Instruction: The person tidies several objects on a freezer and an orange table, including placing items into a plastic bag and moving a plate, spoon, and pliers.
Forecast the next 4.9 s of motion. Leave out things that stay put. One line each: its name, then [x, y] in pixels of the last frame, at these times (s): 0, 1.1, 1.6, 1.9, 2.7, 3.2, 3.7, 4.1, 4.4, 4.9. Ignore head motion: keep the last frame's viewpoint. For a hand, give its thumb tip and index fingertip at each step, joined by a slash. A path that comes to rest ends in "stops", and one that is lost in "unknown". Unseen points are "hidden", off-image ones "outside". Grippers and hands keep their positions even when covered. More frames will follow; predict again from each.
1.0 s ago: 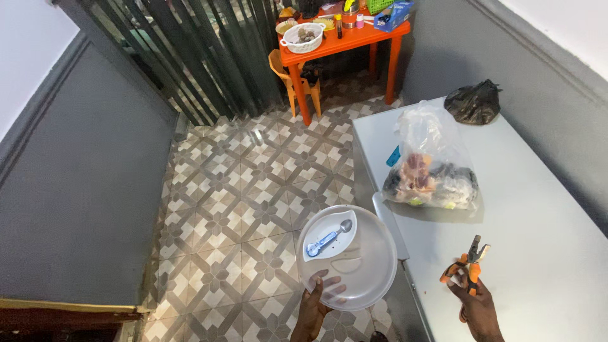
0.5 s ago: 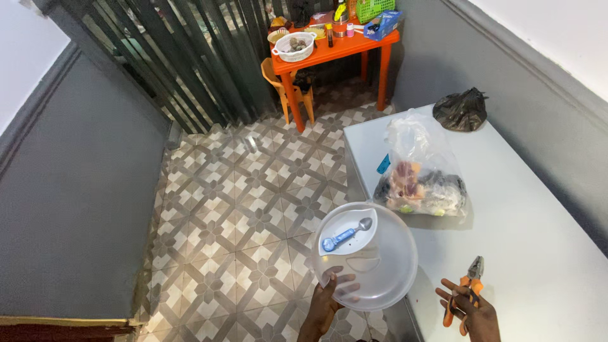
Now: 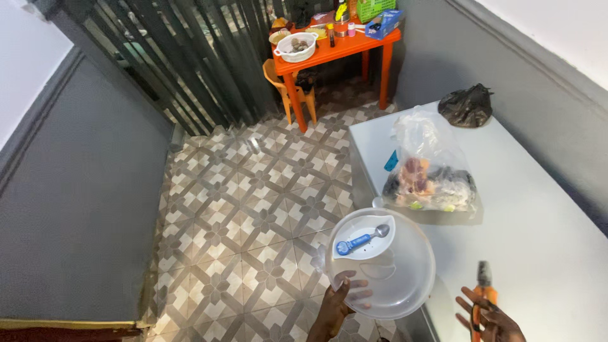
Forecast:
round translucent plastic plate: [381, 263] [398, 266] [429, 279] [444, 290] outside outside outside outside [412, 293] [286, 218]
white leaf-shaped dish: [364, 237] [383, 237] [420, 246] [445, 256] outside outside outside outside [417, 260] [281, 197]
blue-handled spoon: [362, 240] [381, 239] [417, 248] [441, 256] outside outside outside outside [412, 262] [279, 199]
orange-handled pliers: [484, 295] [520, 301] outside outside outside hidden hidden hidden hidden hidden
left hand: [345, 278]/[353, 273] [360, 274]/[367, 272] [386, 277]/[395, 277] [399, 280]/[408, 280] outside outside outside outside [371, 287]/[383, 283] [258, 231]/[268, 227]
right hand: [481, 301]/[475, 297] [516, 310]/[515, 302] outside outside outside unknown

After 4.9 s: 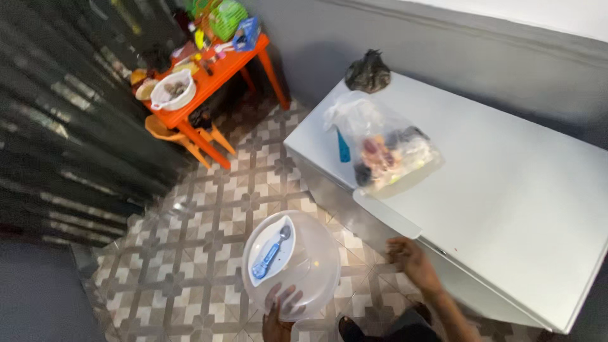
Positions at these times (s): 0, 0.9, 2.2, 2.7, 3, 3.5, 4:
round translucent plastic plate: [291, 266] [239, 276] outside outside outside hidden hidden
white leaf-shaped dish: [272, 250] [211, 275] outside outside outside hidden hidden
blue-handled spoon: [272, 253] [212, 278] outside outside outside hidden hidden
left hand: [274, 300]/[278, 287] [232, 318]/[235, 303] outside outside outside unknown
right hand: [395, 251]/[389, 245] [289, 190]/[299, 201] outside outside outside unknown

